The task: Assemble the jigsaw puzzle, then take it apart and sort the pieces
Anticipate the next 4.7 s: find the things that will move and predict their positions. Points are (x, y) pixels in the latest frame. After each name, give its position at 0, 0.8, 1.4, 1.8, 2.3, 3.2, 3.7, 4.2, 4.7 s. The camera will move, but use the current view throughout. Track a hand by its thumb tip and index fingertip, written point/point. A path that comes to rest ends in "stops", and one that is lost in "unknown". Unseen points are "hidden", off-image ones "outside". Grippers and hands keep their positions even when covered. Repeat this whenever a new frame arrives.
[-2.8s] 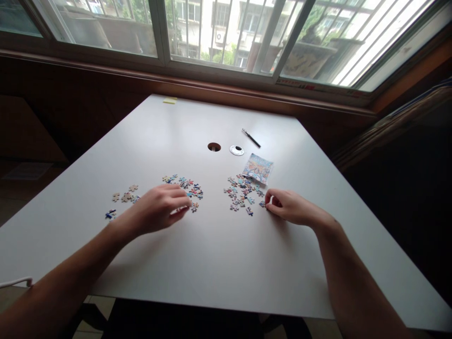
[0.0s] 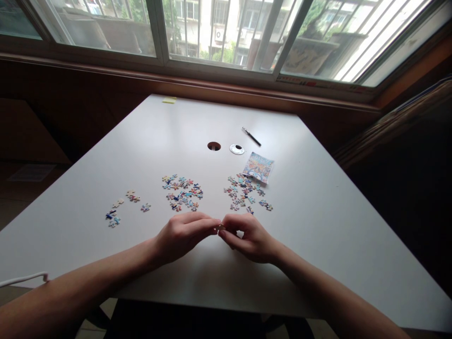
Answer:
orange and blue puzzle piece: (219, 228) (210, 209) (198, 208) stops
left hand: (213, 233)/(223, 226) (202, 214)/(210, 211) (192, 205)/(194, 207) (180, 195)/(185, 197) (182, 194)/(185, 195) (185, 195)/(190, 195) (183, 195)/(184, 195) (156, 189)/(158, 184) (142, 192)/(142, 192)

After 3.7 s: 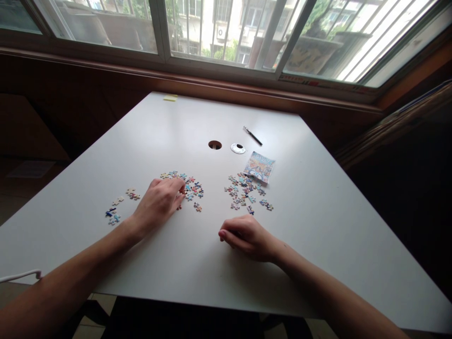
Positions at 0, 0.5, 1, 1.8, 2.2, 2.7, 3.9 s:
yellowish patterned puzzle piece: (135, 197) hidden hidden (203, 217) (205, 222) hidden (158, 211)
left hand: (183, 194)/(184, 194) (156, 187)/(157, 181) (142, 190)/(141, 190) (204, 218)/(207, 213) (205, 224)/(208, 217) (165, 189)/(166, 183) (153, 210)/(153, 211)

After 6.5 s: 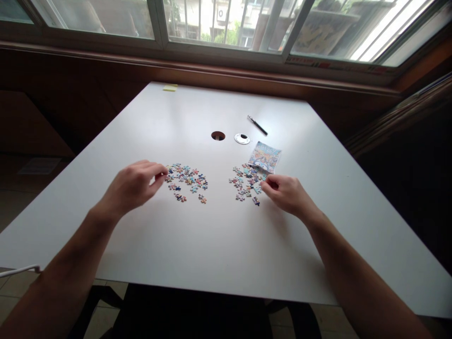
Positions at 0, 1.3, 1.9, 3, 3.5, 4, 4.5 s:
cream puzzle piece: (126, 193) (126, 193) (126, 193) (126, 193) (126, 193) (222, 203) (229, 207)
left hand: (165, 177)/(167, 178) (164, 187)/(166, 185) (153, 177)/(159, 175) (183, 179)/(187, 185) (187, 179)/(193, 181) (218, 201)/(219, 204) (218, 211)/(217, 219)
right hand: (262, 185)/(274, 194) (246, 202)/(262, 208) (246, 202)/(262, 209) (238, 212)/(250, 216) (238, 204)/(241, 209) (229, 208)/(228, 205) (226, 215)/(229, 210)

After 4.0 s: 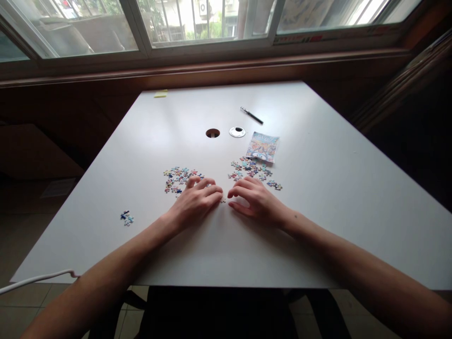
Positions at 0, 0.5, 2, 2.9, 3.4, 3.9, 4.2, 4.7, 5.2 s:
dark blue puzzle piece: (125, 215) (125, 215) (125, 215) (154, 197) (160, 196) (160, 196) (160, 196) (152, 191) (145, 186)
light blue puzzle piece: (129, 220) (129, 220) (129, 220) (129, 220) (129, 220) (138, 217) (144, 214) (165, 207) hidden
left hand: (218, 198)/(221, 201) (218, 209)/(218, 216) (129, 209)/(133, 203) (151, 202)/(152, 192) (160, 199)/(160, 196) (133, 222)/(130, 223) (145, 215)/(142, 214) (168, 208)/(166, 206) (144, 197)/(149, 196)
right hand: (231, 204)/(230, 201) (227, 211)/(230, 206) (276, 177)/(277, 177) (272, 173)/(276, 170) (271, 173)/(273, 171) (267, 176)/(269, 175) (265, 179)/(267, 178) (266, 180)/(267, 178) (253, 193)/(253, 193)

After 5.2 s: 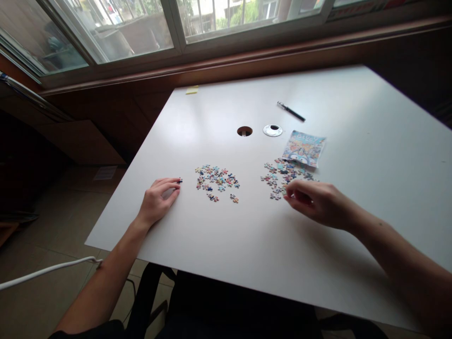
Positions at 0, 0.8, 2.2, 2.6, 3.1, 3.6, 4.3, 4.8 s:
left hand: (178, 191)/(183, 190) (181, 191)/(181, 183) (189, 187)/(189, 180) (194, 192)/(200, 178) (189, 183)/(188, 186) (200, 170)/(204, 168) (194, 174)/(198, 174) (203, 183)/(208, 183)
right hand: (290, 200)/(290, 199) (277, 213)/(276, 213) (265, 216)/(278, 219) stops

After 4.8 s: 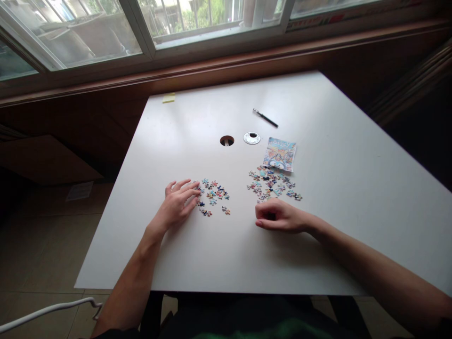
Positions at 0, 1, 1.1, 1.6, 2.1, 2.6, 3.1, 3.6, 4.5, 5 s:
red and navy puzzle piece: (208, 213) (208, 213) (208, 213) (208, 213) (195, 204) (196, 205) hidden hidden hidden hidden
left hand: (195, 199)/(200, 197) (196, 199)/(201, 196) (196, 199)/(201, 192) (200, 203)/(199, 205) (190, 200)/(189, 206) (204, 204)/(207, 202) (208, 212)/(209, 214) (206, 210)/(209, 208) (197, 204)/(199, 204) (207, 209)/(210, 199)

